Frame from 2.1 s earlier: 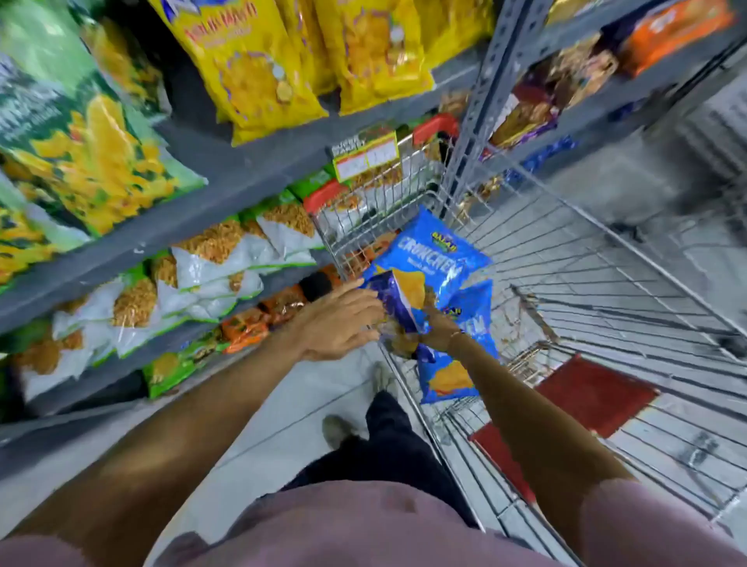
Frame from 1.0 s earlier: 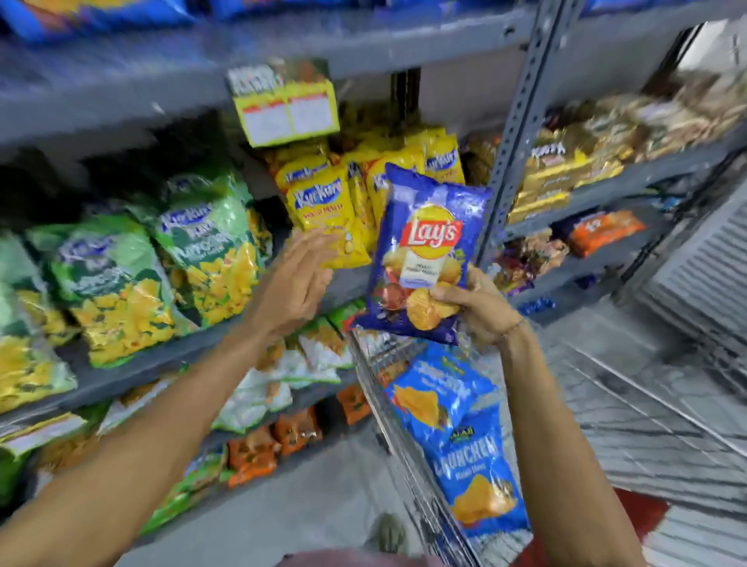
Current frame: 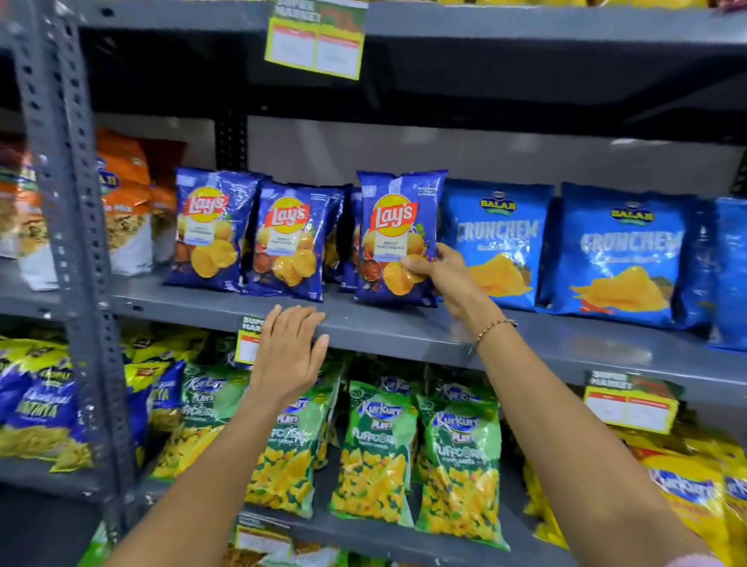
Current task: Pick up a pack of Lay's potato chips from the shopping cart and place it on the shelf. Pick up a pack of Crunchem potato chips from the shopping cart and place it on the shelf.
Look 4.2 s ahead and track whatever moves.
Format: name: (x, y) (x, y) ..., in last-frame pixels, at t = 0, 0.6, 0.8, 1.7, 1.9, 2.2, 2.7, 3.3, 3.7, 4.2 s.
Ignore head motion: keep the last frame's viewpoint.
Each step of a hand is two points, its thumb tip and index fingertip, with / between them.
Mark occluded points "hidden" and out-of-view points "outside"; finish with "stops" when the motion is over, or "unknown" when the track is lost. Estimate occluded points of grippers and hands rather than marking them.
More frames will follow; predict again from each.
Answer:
blue Balaji Crunchem chips bag: hidden hidden hidden outside outside outside outside outside (712, 346) (556, 225)
left hand: (324, 332)/(317, 319) (323, 335)/(317, 315) (331, 327)/(331, 316) outside outside outside outside outside (637, 325)/(603, 341) (510, 210)/(489, 230)
right hand: (402, 263)/(410, 251) (408, 268)/(421, 261) (441, 278)/(445, 264) outside outside outside outside outside outside (600, 231)/(601, 234)

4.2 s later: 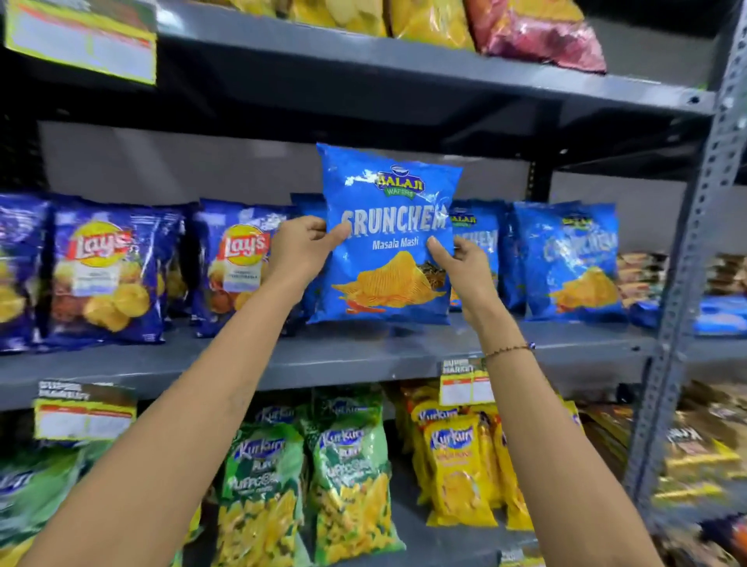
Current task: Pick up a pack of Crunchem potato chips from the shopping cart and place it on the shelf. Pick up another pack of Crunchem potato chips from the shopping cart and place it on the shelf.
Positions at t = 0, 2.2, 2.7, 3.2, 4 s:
blue Balaji Crunchem chips bag: (388, 236) hidden hidden hidden (375, 259)
blue Balaji Crunchem chips bag: hidden outside outside outside (585, 318)
left hand: (349, 225)/(336, 245) outside outside outside (537, 320)/(535, 306)
right hand: (428, 238)/(431, 240) outside outside outside (636, 355)/(636, 339)

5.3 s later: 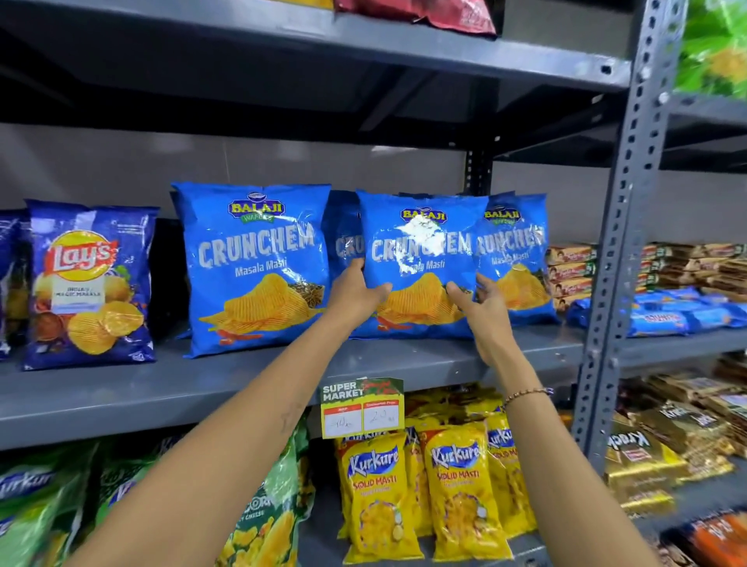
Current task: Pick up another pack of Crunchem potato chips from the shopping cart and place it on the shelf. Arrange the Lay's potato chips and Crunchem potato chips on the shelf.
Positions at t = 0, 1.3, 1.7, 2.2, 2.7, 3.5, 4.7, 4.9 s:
dark blue Lay's chips bag: (89, 284) (82, 280) (72, 278) (60, 282) stops
blue Balaji Crunchem chips bag: (256, 268) (256, 268) (256, 268) (256, 268) (260, 265) (252, 270) (231, 263) (230, 263)
left hand: (390, 283)/(373, 264) (45, 361)/(1, 339) (27, 358)/outside (156, 306)/(139, 282) (221, 344)/(211, 331) (221, 334)/(174, 310) (218, 316)/(194, 315) (322, 303)/(316, 293)
right hand: (450, 280)/(478, 273) (92, 355)/(131, 331) (78, 352)/(117, 329) (275, 276)/(300, 265) (296, 331)/(322, 317) (313, 317)/(336, 292) (292, 323)/(314, 297) (384, 293)/(394, 283)

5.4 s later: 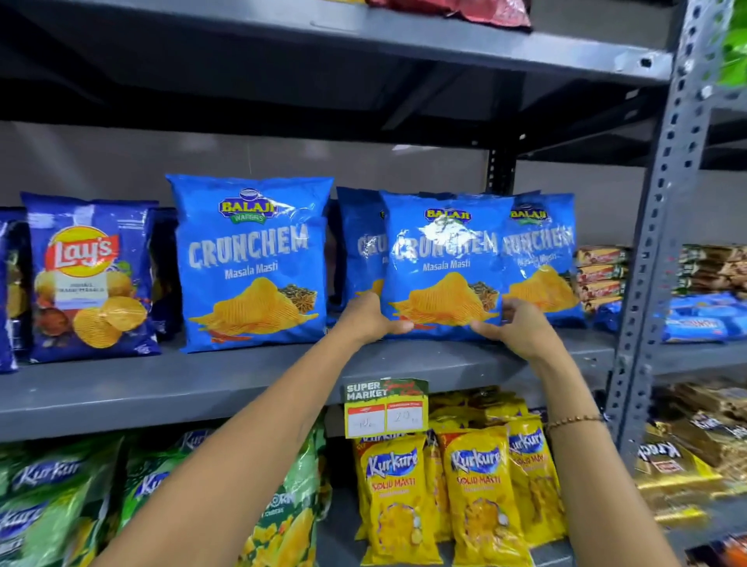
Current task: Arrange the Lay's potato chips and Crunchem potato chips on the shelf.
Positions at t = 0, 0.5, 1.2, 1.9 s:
blue Balaji Crunchem chips bag: (445, 265) (416, 256) (412, 259) (409, 260)
left hand: (418, 327)/(400, 308) (394, 330)/(352, 299) (396, 292)/(367, 302) (375, 255)/(361, 291)
right hand: (467, 321)/(496, 305) (440, 319)/(460, 293) (439, 293)/(447, 302) (430, 307)/(444, 298)

